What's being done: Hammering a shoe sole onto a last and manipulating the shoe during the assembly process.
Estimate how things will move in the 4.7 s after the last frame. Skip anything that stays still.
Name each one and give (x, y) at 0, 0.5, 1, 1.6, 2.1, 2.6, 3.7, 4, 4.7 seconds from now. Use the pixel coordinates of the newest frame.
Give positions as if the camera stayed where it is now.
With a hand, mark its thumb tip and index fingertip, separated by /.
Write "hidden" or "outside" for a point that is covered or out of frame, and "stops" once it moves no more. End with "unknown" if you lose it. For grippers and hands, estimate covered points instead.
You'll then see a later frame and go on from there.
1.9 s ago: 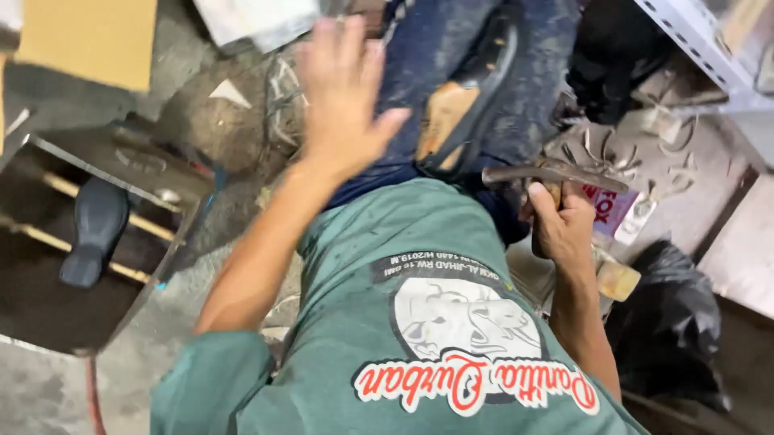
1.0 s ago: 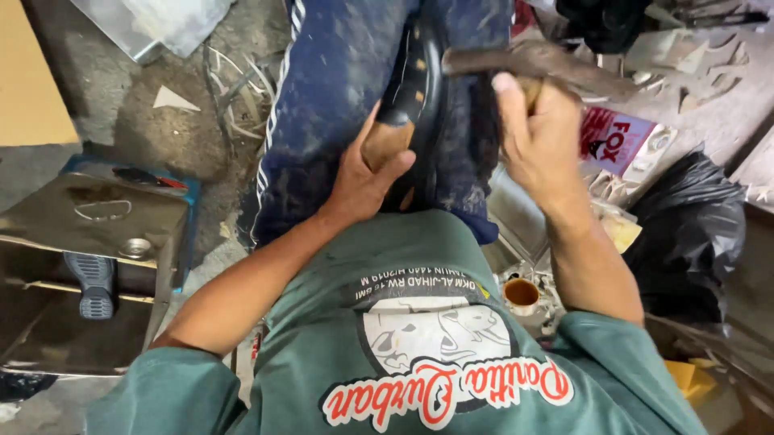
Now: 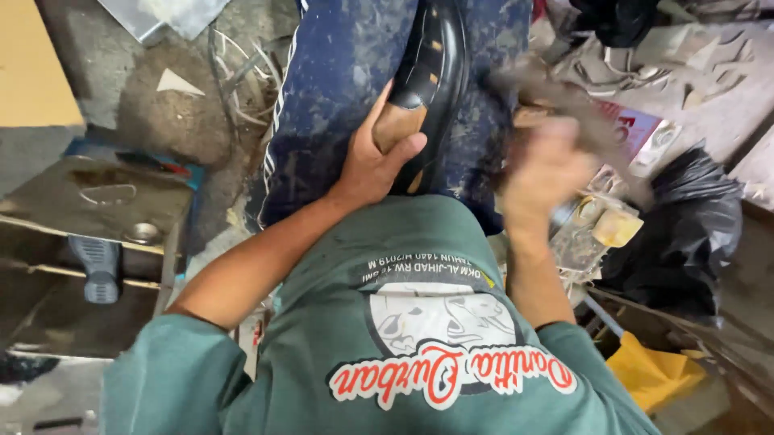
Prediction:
black leather shoe on wooden last: (426, 94) (447, 51) (443, 42) (437, 37) (432, 50) (430, 45) (460, 86) (459, 84) (465, 67)
cobbler's hammer: (566, 111) (651, 48) (686, 51) (557, 63) (540, 102) (546, 136) (653, 134) (618, 109) (566, 147)
left hand: (433, 143)/(399, 79) (431, 64)/(428, 15) (425, 61)/(429, 24) (420, 50)/(414, 21) (416, 51)/(396, 15) (408, 30)/(387, 16) (451, 122)/(456, 74) (452, 117)/(451, 69) (448, 93)/(450, 32)
right hand: (560, 126)/(531, 149) (648, 66)/(615, 82) (658, 46)/(600, 88) (518, 73)/(517, 103) (506, 113)/(512, 143) (514, 142)/(512, 129) (619, 141)/(592, 163) (575, 120)/(556, 111) (542, 150)/(543, 134)

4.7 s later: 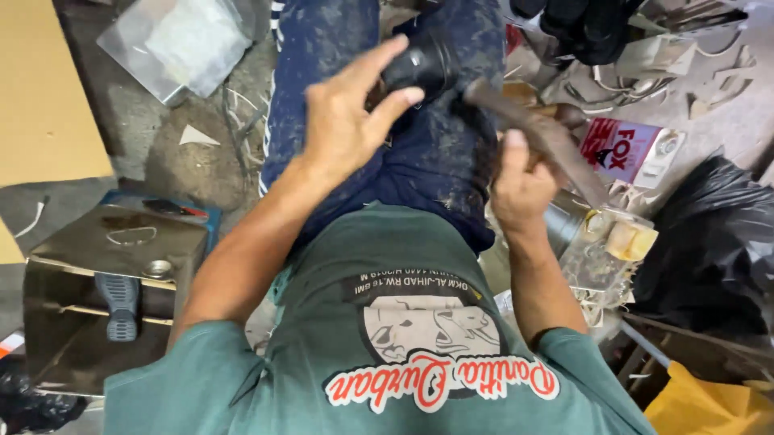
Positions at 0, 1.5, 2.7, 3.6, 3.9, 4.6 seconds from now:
black leather shoe on wooden last: (417, 70) (399, 87) (396, 66) (398, 70) (400, 68) (393, 52)
cobbler's hammer: (538, 135) (528, 104) (529, 49) (547, 45) (563, 69) (544, 150)
left hand: (411, 97)/(399, 41) (420, 117)/(381, 70) (387, 53)/(390, 45) (387, 48)/(394, 46) (385, 42)/(382, 35) (373, 22)/(386, 37)
right hand: (515, 141)/(514, 126) (511, 103)/(491, 135) (510, 66)/(499, 87) (527, 57)/(528, 80) (545, 76)/(532, 93) (526, 151)/(519, 147)

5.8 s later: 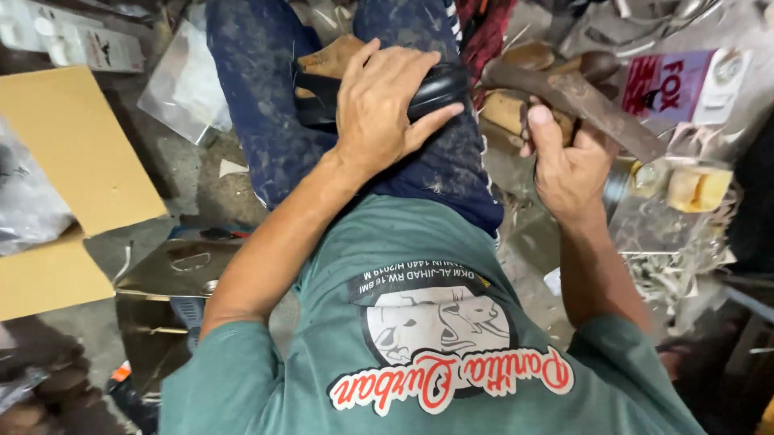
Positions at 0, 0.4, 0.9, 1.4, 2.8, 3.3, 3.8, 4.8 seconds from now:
black leather shoe on wooden last: (377, 87) (387, 92) (384, 98) (381, 103) (388, 102) (390, 98) (364, 102) (351, 117)
cobbler's hammer: (571, 99) (562, 97) (517, 94) (496, 91) (530, 100) (534, 85) (570, 111) (464, 197)
left hand: (459, 106)/(436, 56) (451, 99)/(428, 61) (453, 109)/(432, 70) (451, 112)/(433, 75) (442, 120)/(421, 82) (439, 120)/(419, 82) (410, 155)/(383, 84) (409, 166)/(380, 100)
right hand: (540, 110)/(539, 93) (523, 107)/(523, 82) (484, 99)/(489, 88) (472, 97)/(479, 77) (498, 110)/(499, 118) (507, 96)/(505, 96) (529, 124)/(527, 122) (438, 184)/(426, 164)

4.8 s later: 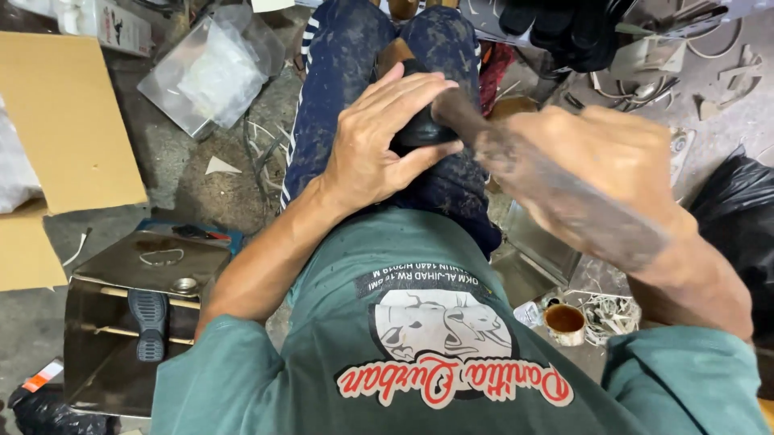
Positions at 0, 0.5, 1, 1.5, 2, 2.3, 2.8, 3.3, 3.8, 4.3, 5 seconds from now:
black leather shoe on wooden last: (417, 99) (414, 97) (417, 100) (411, 100) (414, 104) (412, 107) (406, 103) (400, 98) (385, 107) (351, 115) (331, 101)
cobbler's hammer: (526, 167) (550, 134) (549, 134) (535, 134) (522, 124) (498, 132) (502, 137) (477, 135) (460, 121) (497, 150) (483, 174)
left hand: (457, 151)/(451, 85) (455, 148)/(446, 83) (451, 147)/(442, 83) (443, 146)/(428, 83) (441, 155)/(425, 94) (436, 158)/(418, 98) (423, 156)/(406, 103) (393, 147)/(371, 96) (365, 159)/(345, 112) (285, 164)/(275, 108) (267, 107)/(287, 74)
right hand: (502, 156)/(499, 135) (508, 143)/(505, 131) (513, 144)/(515, 122) (502, 137)/(512, 112) (494, 134)/(482, 116) (478, 133)/(479, 120) (473, 144)/(477, 130) (445, 142)/(446, 123) (435, 135)/(431, 114) (484, 163)/(495, 203) (432, 134)/(410, 135)

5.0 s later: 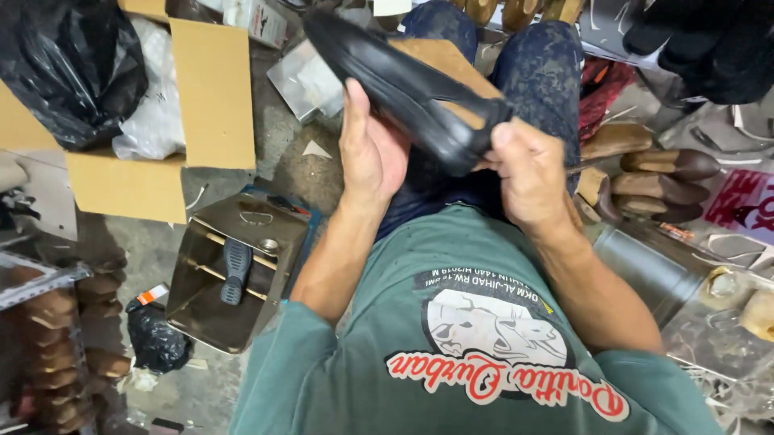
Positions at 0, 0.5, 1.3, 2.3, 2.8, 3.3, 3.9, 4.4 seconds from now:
black leather shoe on wooden last: (409, 91) (350, 90) (338, 95) (355, 116) (324, 75) (364, 80) (484, 145) (480, 151)
left hand: (352, 89)/(375, 61) (287, 61)/(363, 45) (284, 80)/(359, 51) (281, 82)/(348, 30) (290, 43)/(336, 9) (344, 59)/(389, 51) (440, 186)/(414, 136) (490, 184)/(488, 135)
right hand: (502, 135)/(479, 134) (499, 163)/(498, 113) (524, 164)/(524, 134) (521, 169)/(519, 140) (524, 168)/(525, 141) (491, 159)/(504, 116) (474, 178)/(476, 135) (491, 183)/(495, 141)

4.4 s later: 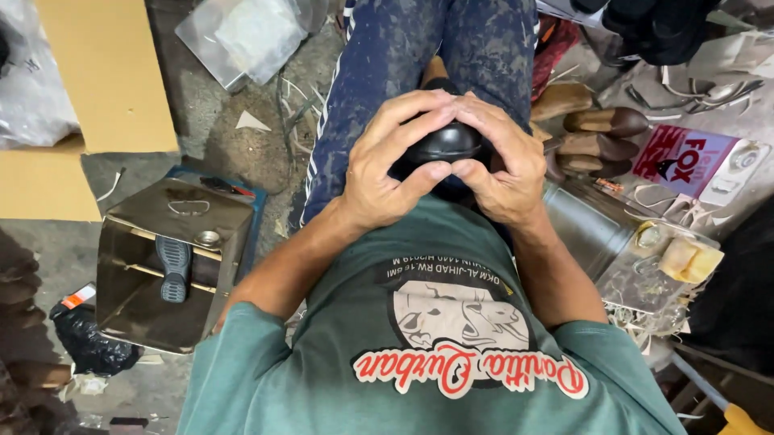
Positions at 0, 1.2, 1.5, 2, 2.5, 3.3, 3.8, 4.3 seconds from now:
black leather shoe on wooden last: (440, 127) (500, 68) (501, 64) (498, 68) (499, 68) (495, 72) (495, 70) (510, 75)
cobbler's hammer: (551, 155) (622, 184) (633, 142) (639, 140) (655, 117) (580, 156) (573, 153) (640, 201)
left hand: (453, 166)/(450, 108) (538, 100)/(542, 57) (544, 95)/(547, 55) (543, 94)/(544, 54) (542, 90)/(542, 50) (530, 104)/(526, 60) (535, 104)/(529, 58) (546, 114)/(541, 58)
right hand: (454, 164)/(457, 113) (594, 195)/(582, 182) (599, 148)/(614, 126) (603, 138)/(604, 121) (612, 121)/(619, 89) (545, 156)/(552, 133) (535, 152)/(547, 140) (590, 196)/(602, 170)

